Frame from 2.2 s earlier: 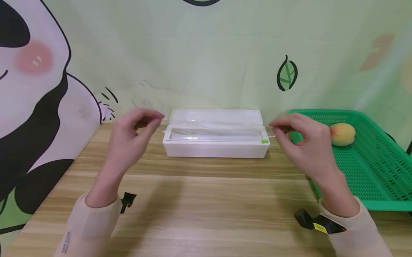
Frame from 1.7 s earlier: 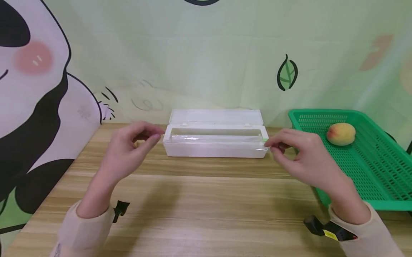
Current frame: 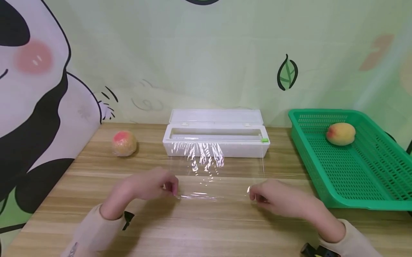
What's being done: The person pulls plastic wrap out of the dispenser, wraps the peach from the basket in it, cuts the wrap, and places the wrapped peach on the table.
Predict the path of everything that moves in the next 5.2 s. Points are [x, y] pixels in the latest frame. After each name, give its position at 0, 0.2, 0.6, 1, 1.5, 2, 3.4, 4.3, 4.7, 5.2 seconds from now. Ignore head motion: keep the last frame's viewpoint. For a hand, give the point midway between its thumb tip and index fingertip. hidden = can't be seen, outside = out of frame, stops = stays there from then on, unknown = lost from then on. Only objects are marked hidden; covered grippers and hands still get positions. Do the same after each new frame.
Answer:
yellow and red peach: [341, 133] [341, 133] [341, 133] [341, 133] [341, 133] [341, 133] hidden hidden [340, 142] [340, 139]
left hand: [173, 189] [174, 194] [174, 198] [172, 199] [167, 196] [175, 190] [177, 184] stops
right hand: [249, 197] [251, 202] [251, 203] [254, 208] [258, 213] [263, 206] [313, 128] [319, 134] [325, 138] [324, 132]

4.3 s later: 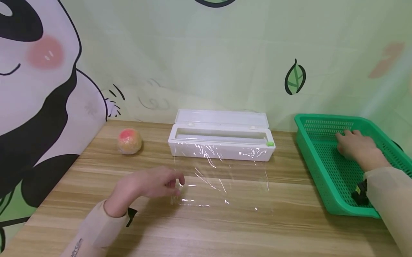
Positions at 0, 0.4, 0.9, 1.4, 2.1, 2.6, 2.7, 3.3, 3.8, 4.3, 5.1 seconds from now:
yellow and red peach: hidden [346, 149] [347, 145] [340, 131] [318, 122] [292, 129] [287, 132] [244, 162] [222, 182] stops
clear plastic wrap sheet: [221, 178] [221, 178] [221, 178] [221, 178] [221, 178] [221, 178] [221, 178] [221, 178] [221, 178] [221, 168] [223, 168]
left hand: [182, 184] [182, 185] [182, 185] [183, 185] [186, 184] [194, 183] [196, 183] [201, 181] [200, 188] [202, 198] [200, 195]
right hand: [326, 140] [331, 144] [331, 138] [330, 128] [309, 121] [285, 130] [281, 132] [241, 159] [219, 175] [221, 173] [238, 195]

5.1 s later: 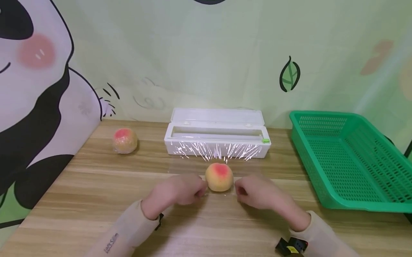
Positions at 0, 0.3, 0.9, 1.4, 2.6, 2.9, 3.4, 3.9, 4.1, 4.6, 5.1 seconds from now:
yellow and red peach: [219, 177] [219, 176] [220, 163] [220, 159] [220, 152] [220, 150] [220, 148] [219, 146] [220, 146] [222, 142] [224, 140]
clear plastic wrap sheet: [218, 165] [218, 164] [219, 157] [220, 154] [221, 149] [221, 148] [221, 145] [220, 145] [221, 144] [222, 141] [225, 139]
left hand: [197, 193] [197, 188] [202, 166] [202, 161] [210, 148] [209, 145] [210, 141] [210, 140] [210, 140] [207, 132] [218, 144]
right hand: [234, 192] [236, 186] [235, 170] [233, 165] [229, 154] [227, 153] [226, 147] [220, 149] [221, 147] [223, 143] [224, 141]

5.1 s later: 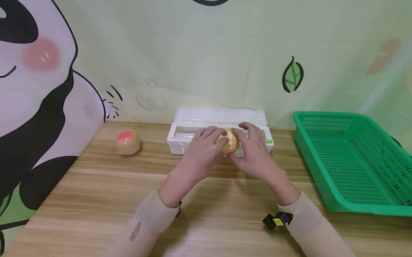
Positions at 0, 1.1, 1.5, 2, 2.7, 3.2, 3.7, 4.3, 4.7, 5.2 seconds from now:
left hand: [220, 145] [224, 140] [223, 139] [224, 138] [224, 136] [222, 136] [222, 135] [222, 135] [222, 138] [221, 142]
right hand: [226, 142] [247, 138] [248, 142] [257, 142] [249, 142] stops

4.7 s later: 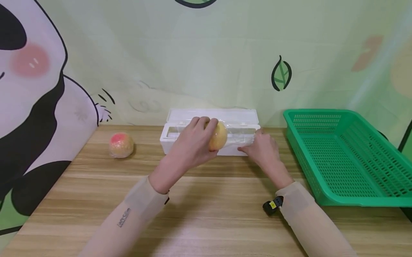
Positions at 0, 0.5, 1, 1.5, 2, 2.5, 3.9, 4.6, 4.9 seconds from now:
yellow and red peach: [215, 136] [214, 139] [214, 143] [212, 150] [212, 162] [212, 179] [207, 222] [206, 238] [210, 246]
clear plastic wrap sheet: [223, 136] [223, 139] [224, 142] [227, 148] [227, 158] [224, 171] [210, 193] [207, 202] [209, 204]
left hand: [213, 137] [212, 141] [210, 145] [209, 152] [209, 163] [209, 178] [209, 217] [212, 234] [216, 238]
right hand: [239, 140] [242, 140] [249, 139] [250, 139] [243, 138] stops

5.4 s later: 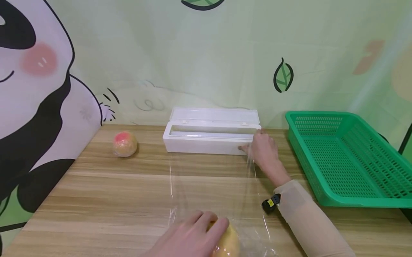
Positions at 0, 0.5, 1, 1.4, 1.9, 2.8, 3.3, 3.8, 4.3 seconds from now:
yellow and red peach: [220, 243] [219, 240] [218, 236] [218, 231] [219, 228] [219, 222] [218, 214] [219, 204] [219, 203]
clear plastic wrap sheet: [216, 201] [215, 200] [215, 196] [215, 193] [214, 190] [215, 189] [214, 185] [214, 181] [214, 181]
left hand: [224, 234] [225, 231] [222, 228] [221, 224] [219, 222] [207, 212] [207, 204] [204, 194] [200, 189]
right hand: [244, 139] [244, 138] [249, 139] [243, 161] [231, 223] [248, 211] [249, 203] [237, 189] [220, 196]

